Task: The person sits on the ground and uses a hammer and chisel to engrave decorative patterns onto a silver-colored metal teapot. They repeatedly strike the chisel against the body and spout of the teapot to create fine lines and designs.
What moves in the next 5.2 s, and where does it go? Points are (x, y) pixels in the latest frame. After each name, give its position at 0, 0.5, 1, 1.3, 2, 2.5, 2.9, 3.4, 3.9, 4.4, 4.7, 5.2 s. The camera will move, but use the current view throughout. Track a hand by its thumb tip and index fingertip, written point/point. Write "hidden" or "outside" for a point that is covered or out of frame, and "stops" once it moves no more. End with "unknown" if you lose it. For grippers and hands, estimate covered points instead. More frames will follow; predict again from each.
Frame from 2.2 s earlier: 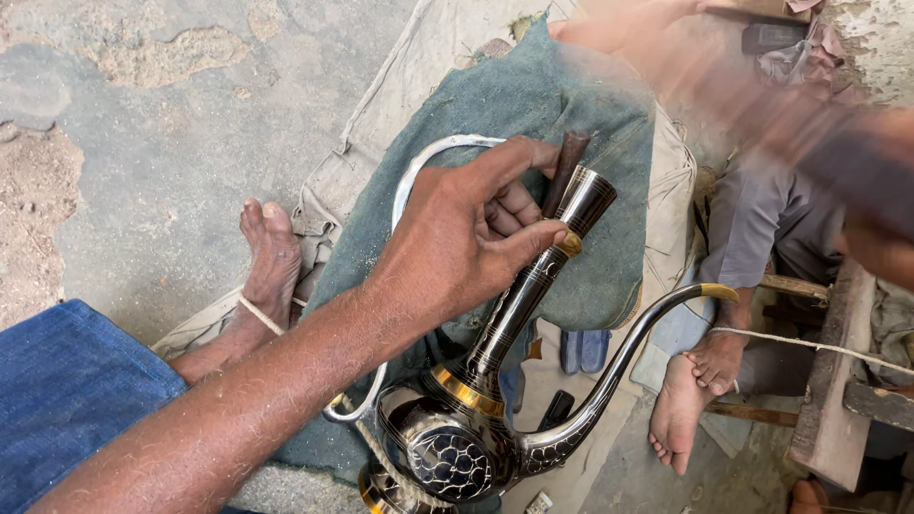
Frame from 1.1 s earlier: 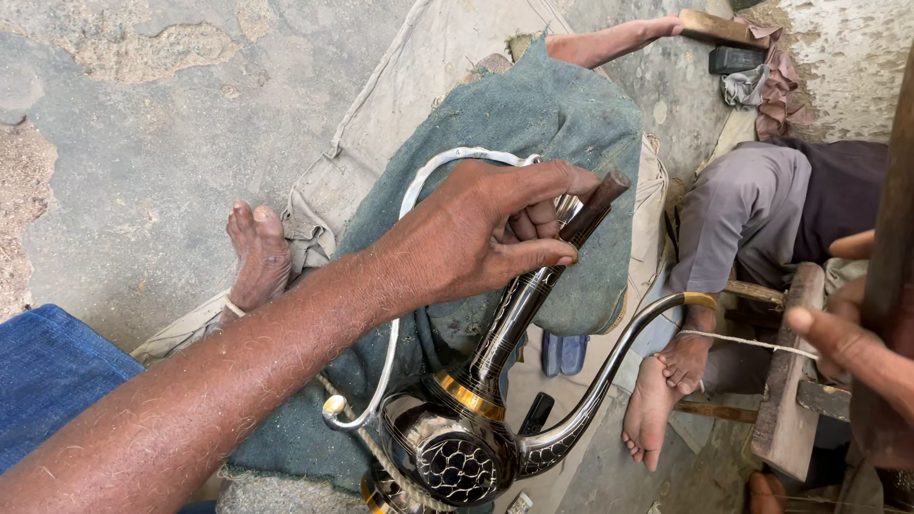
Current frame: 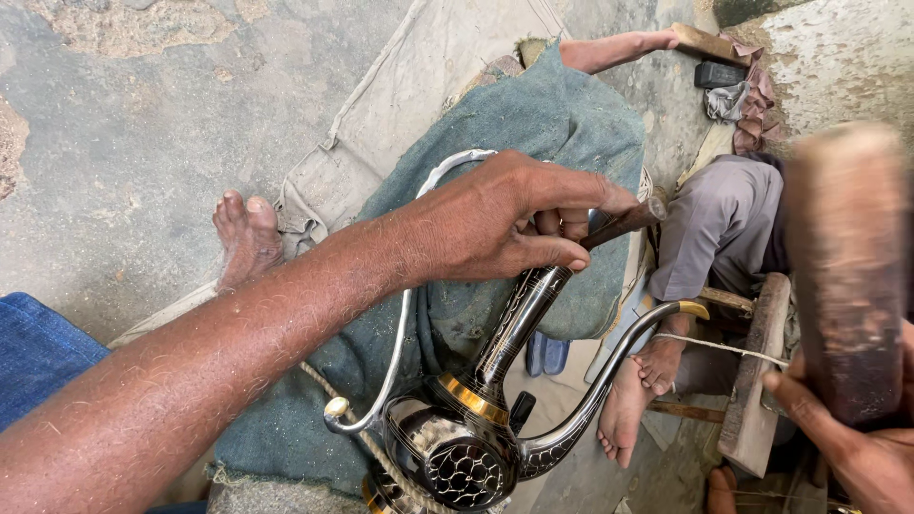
dark metal chisel: (611, 230) (608, 223) (595, 207) (592, 200) (548, 189) (545, 194) (573, 191) (584, 205) (592, 238) (544, 333) (554, 351) (552, 367)
wooden stick mallet: (848, 278) (880, 199) (890, 142) (767, 193) (729, 146) (725, 150) (858, 324) (770, 212) (791, 242) (682, 390) (644, 472) (557, 432)
left hand: (584, 265)/(639, 208) (582, 260)/(629, 203) (578, 255)/(604, 187) (573, 249)/(594, 187) (551, 237)/(546, 191) (552, 238)/(543, 196) (568, 245)/(580, 189) (570, 255)/(589, 188) (578, 266)/(611, 206) (527, 367)/(562, 319) (536, 360)/(565, 332) (544, 358)/(566, 355)
right hand: (759, 383)/(786, 373) (786, 357)/(810, 340) (795, 308)/(820, 288) (794, 279)/(817, 255) (768, 219)/(792, 186) (760, 216)/(784, 178) (795, 253)/(822, 215) (780, 279)/(797, 207) (741, 359)/(764, 361) (625, 443)/(631, 408) (583, 494)/(614, 428) (517, 506)/(528, 448)

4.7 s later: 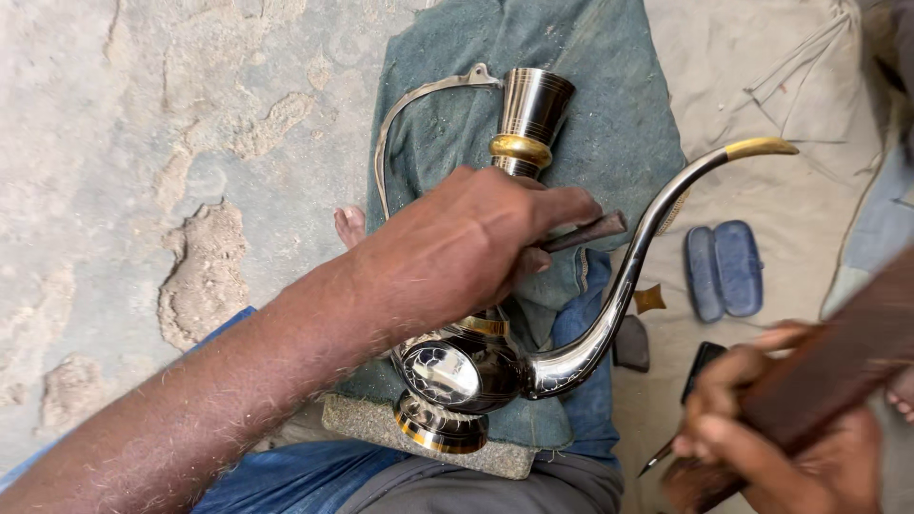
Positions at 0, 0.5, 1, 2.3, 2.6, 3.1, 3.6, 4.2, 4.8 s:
dark metal chisel: (574, 237) (589, 259) (607, 278) hidden (532, 218) (558, 242) (515, 196) (481, 187) (485, 194)
wooden stick mallet: (814, 383) (707, 359) (671, 389) (705, 332) outside (780, 319) (902, 290) (872, 134) (853, 180)
left hand: (549, 252)/(585, 212) (567, 249)/(612, 242) (563, 272)/(571, 265) (469, 281)/(492, 241) (509, 255)/(536, 192) (527, 268)/(583, 216) (506, 237)/(532, 166) (478, 223)/(492, 168) (479, 216)/(492, 170)
right hand: (708, 417)/(751, 330) (653, 446)/(674, 383) (654, 469)/(667, 409) (760, 463)/(806, 339) (844, 409)/(873, 375) (726, 397)/(776, 335) (769, 303)/(785, 238) (750, 255)/(752, 189) (761, 284)/(771, 211)

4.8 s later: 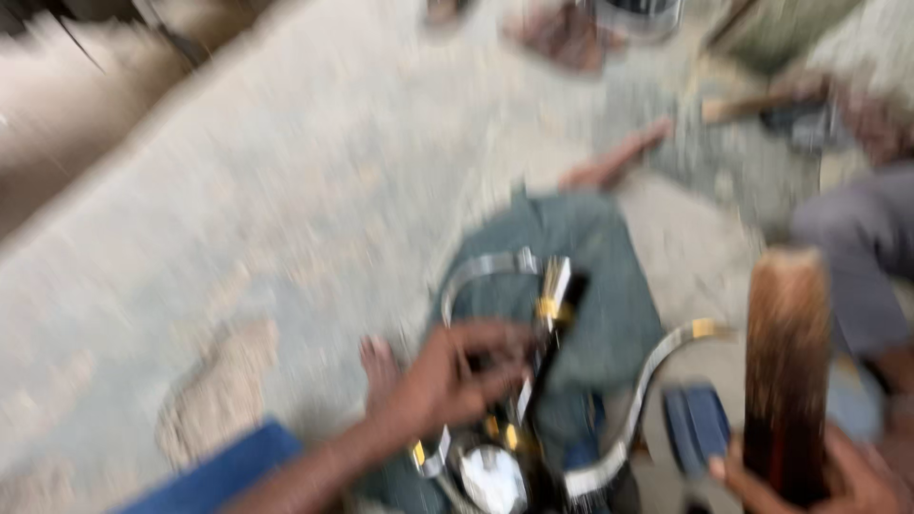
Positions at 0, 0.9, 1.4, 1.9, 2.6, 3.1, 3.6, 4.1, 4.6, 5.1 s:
dark metal chisel: (534, 357) (582, 381) (549, 358) (500, 351) (498, 354) (521, 348) (541, 354) (575, 382) (558, 388) (537, 368)
wooden stick mallet: (787, 378) (824, 405) (832, 341) (880, 402) (607, 225) (724, 221) outside (844, 453) outside (822, 381)
left hand: (529, 373)/(540, 340) (564, 404)/(597, 368) (542, 391)/(545, 339) (519, 375)/(499, 348) (518, 374)/(495, 359) (534, 380)/(518, 334) (543, 387)/(544, 331) (562, 407)/(601, 362) (544, 410)/(581, 376) (538, 392)/(548, 346)
right hand: (739, 454)/(736, 393) (763, 493)/(772, 443) (781, 409)/(745, 360) (764, 347)/(731, 302) (649, 275)/(607, 227) (738, 314)/(700, 272) (838, 423)/(821, 362) outside/(840, 451) outside/(826, 418) (836, 491)/(830, 374)

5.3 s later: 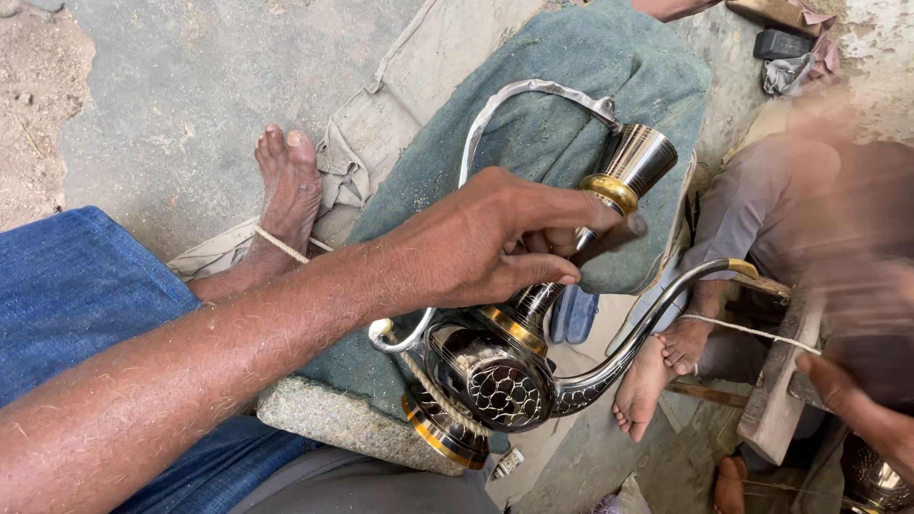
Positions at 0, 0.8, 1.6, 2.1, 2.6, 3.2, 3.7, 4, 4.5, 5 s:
dark metal chisel: (600, 244) (548, 210) (544, 180) (621, 269) (634, 300) (629, 333) (608, 338) (615, 273) (605, 284) (590, 255)
wooden stick mallet: (857, 264) (711, 165) (814, 97) (750, 335) (756, 405) (731, 436) (717, 430) (879, 397) (868, 375) (781, 313)
left hand: (576, 283)/(621, 219) (549, 255)/(541, 190) (556, 233)/(547, 178) (583, 298)/(637, 251) (597, 332)/(677, 295) (587, 328)/(693, 332) (590, 317)/(668, 351) (587, 300)/(646, 256) (576, 302)/(645, 259) (563, 286)/(609, 236)
right hand: (738, 370)/(790, 290) (734, 228)/(744, 141) (774, 236)/(806, 169) (687, 417)/(707, 366) (686, 461)/(717, 415) (711, 458)/(735, 458) (707, 451)/(732, 440) (731, 468)/(754, 449) (789, 421)/(826, 376) (815, 357)/(825, 341)

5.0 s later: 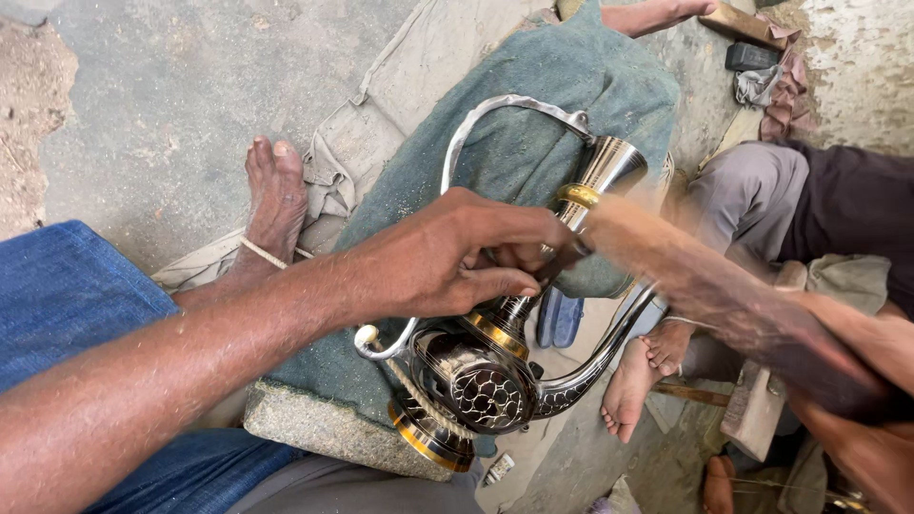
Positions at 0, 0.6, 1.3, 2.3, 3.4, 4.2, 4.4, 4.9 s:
dark metal chisel: (561, 261) (505, 234) (566, 283) (549, 290) (561, 300) (542, 288) (539, 287) (520, 303)
wooden stick mallet: (750, 314) (867, 199) (664, 337) (581, 354) (602, 431) (595, 358) (574, 370) (584, 410)
left hand: (537, 291)/(579, 243) (494, 278)/(512, 225) (545, 309)/(581, 263) (531, 304)/(562, 270) (545, 321)/(577, 285) (518, 310)/(551, 274) (506, 296)/(547, 271) (512, 294)/(522, 292)
right hand: (782, 356)/(792, 340) (771, 234)/(807, 171) (604, 383)/(627, 340) (591, 419)/(599, 362) (561, 439)/(575, 388) (603, 413)/(609, 348) (590, 416)/(603, 351) (541, 426)/(554, 393)

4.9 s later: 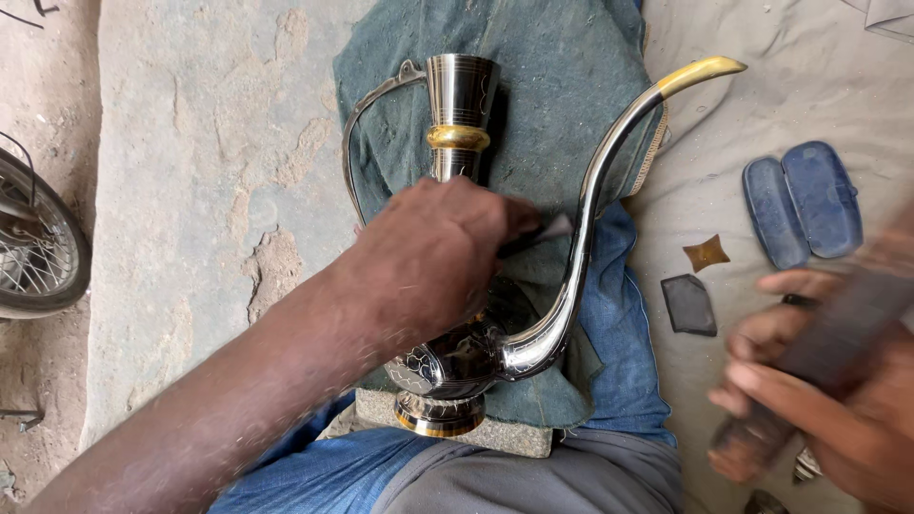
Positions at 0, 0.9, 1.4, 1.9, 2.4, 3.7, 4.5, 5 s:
dark metal chisel: (526, 240) (541, 237) (548, 244) (528, 230) (514, 214) (459, 207) (449, 220) (443, 227)
wooden stick mallet: (835, 336) (720, 300) (683, 319) (722, 326) (799, 276) (584, 103) (486, 255) (836, 138)
left hand: (494, 238)/(533, 225) (492, 248)/(551, 216) (511, 245)/(516, 246) (477, 224)/(519, 214) (498, 242)/(523, 183) (461, 250)/(451, 189) (447, 275)/(426, 244) (460, 263)/(442, 216)
right hand: (746, 377)/(758, 323) (647, 364)/(673, 311) (639, 380)/(652, 332) (650, 390)/(668, 337) (733, 396)/(741, 347) (683, 228)/(635, 106) (653, 280)/(523, 157) (712, 314)/(739, 234)

